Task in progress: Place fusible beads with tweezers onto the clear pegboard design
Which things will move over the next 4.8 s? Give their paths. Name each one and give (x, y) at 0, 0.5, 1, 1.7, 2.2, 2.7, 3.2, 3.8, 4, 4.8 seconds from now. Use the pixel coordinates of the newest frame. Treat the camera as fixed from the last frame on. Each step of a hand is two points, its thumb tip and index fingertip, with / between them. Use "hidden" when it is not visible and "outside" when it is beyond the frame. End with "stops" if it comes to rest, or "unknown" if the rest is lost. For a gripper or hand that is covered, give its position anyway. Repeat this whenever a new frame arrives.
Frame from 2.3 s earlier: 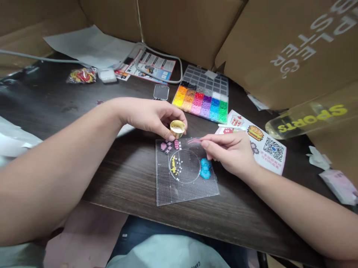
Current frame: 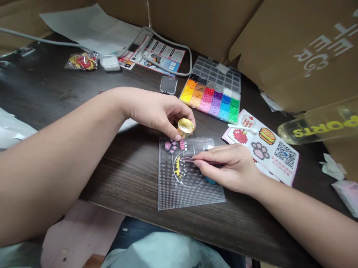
small gold cup: (186, 128) (186, 130) (184, 124) (182, 125) (181, 125) (178, 125) (183, 125) stops
pink tweezers: (194, 159) (197, 159) (193, 168) (119, 162) (110, 163) (192, 117) (202, 151) (205, 163) (201, 158) (203, 146)
left hand: (182, 143)/(193, 137) (182, 143)/(192, 137) (176, 141)/(189, 132) (174, 142)/(187, 131) (173, 141)/(186, 131) (174, 141)/(185, 132) (178, 140)/(189, 133) (180, 141)/(191, 133) (180, 140)/(191, 134) (181, 138)/(188, 132)
right hand: (196, 163)/(186, 163) (199, 159)/(190, 161) (195, 175)/(187, 169) (118, 167)/(125, 176) (118, 168)/(119, 172) (185, 123)/(188, 129) (206, 145)/(210, 161) (200, 169)/(197, 166) (199, 165)/(192, 163) (203, 151)/(198, 147)

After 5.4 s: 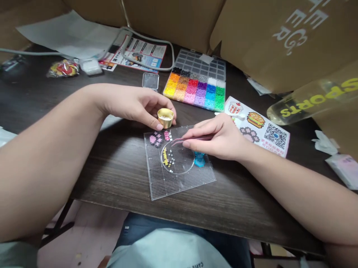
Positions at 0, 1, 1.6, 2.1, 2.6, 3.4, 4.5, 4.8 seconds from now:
pink tweezers: (186, 139) (182, 146) (178, 118) (184, 117) (184, 148) (182, 149) (185, 125) (180, 152)
right hand: (182, 148)/(177, 144) (183, 150)/(176, 153) (176, 121)/(174, 122) (182, 122)/(180, 120) (183, 152)/(176, 155) (183, 154)/(178, 157) (185, 130)/(181, 131) (179, 155)/(175, 156)

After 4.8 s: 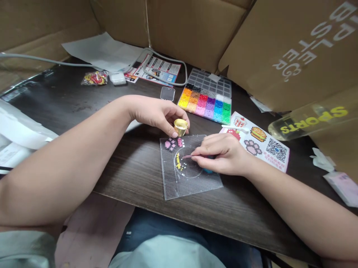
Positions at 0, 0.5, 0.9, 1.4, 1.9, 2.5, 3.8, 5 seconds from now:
pink tweezers: (193, 156) (193, 157) (193, 157) (195, 133) (199, 133) (195, 157) (194, 166) (195, 164)
right hand: (193, 160)/(189, 160) (192, 161)/(187, 161) (193, 160)/(190, 162) (194, 134)/(190, 138) (196, 135)/(192, 138) (196, 159)/(191, 162) (198, 169)/(194, 171) (198, 167)/(194, 168)

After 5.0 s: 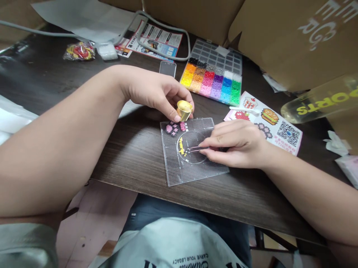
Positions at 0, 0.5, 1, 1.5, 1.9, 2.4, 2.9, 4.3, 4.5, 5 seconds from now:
pink tweezers: (200, 148) (201, 148) (200, 148) (200, 149) (199, 148) (198, 147) (199, 147) (202, 145) (202, 145) (208, 126)
right hand: (203, 152)/(199, 153) (203, 151)/(198, 154) (202, 151)/(198, 154) (201, 153)/(196, 153) (201, 152)/(196, 154) (201, 150)/(195, 153) (201, 151)/(195, 152) (200, 150)/(194, 152) (200, 151)/(194, 152) (207, 129)/(201, 130)

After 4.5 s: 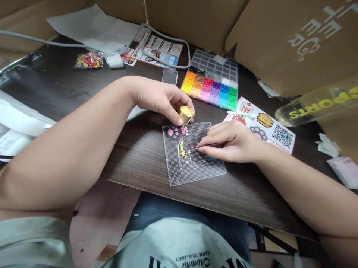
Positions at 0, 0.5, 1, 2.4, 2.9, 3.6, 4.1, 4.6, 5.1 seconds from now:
pink tweezers: (202, 147) (207, 129) (204, 114) (201, 150) (200, 150) (201, 149) (200, 150) (206, 110) (204, 121)
right hand: (200, 152)/(195, 153) (206, 132)/(201, 133) (203, 116)/(198, 116) (203, 153)/(199, 153) (202, 152)/(199, 156) (203, 152)/(198, 155) (201, 152)/(197, 157) (207, 116)/(202, 121) (205, 123)/(201, 123)

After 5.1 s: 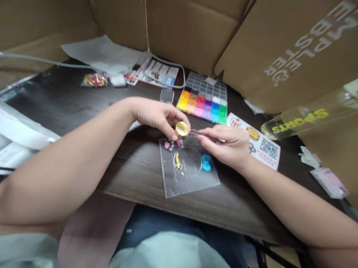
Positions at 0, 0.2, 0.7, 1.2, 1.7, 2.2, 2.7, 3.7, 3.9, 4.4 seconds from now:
pink tweezers: (198, 133) (200, 134) (194, 161) (193, 162) (197, 131) (198, 134) (192, 169) stops
right hand: (199, 135)/(195, 135) (200, 135)/(195, 136) (195, 164)/(192, 165) (194, 165)/(189, 165) (197, 133)/(194, 137) (199, 137)/(198, 138) (195, 172)/(192, 173) stops

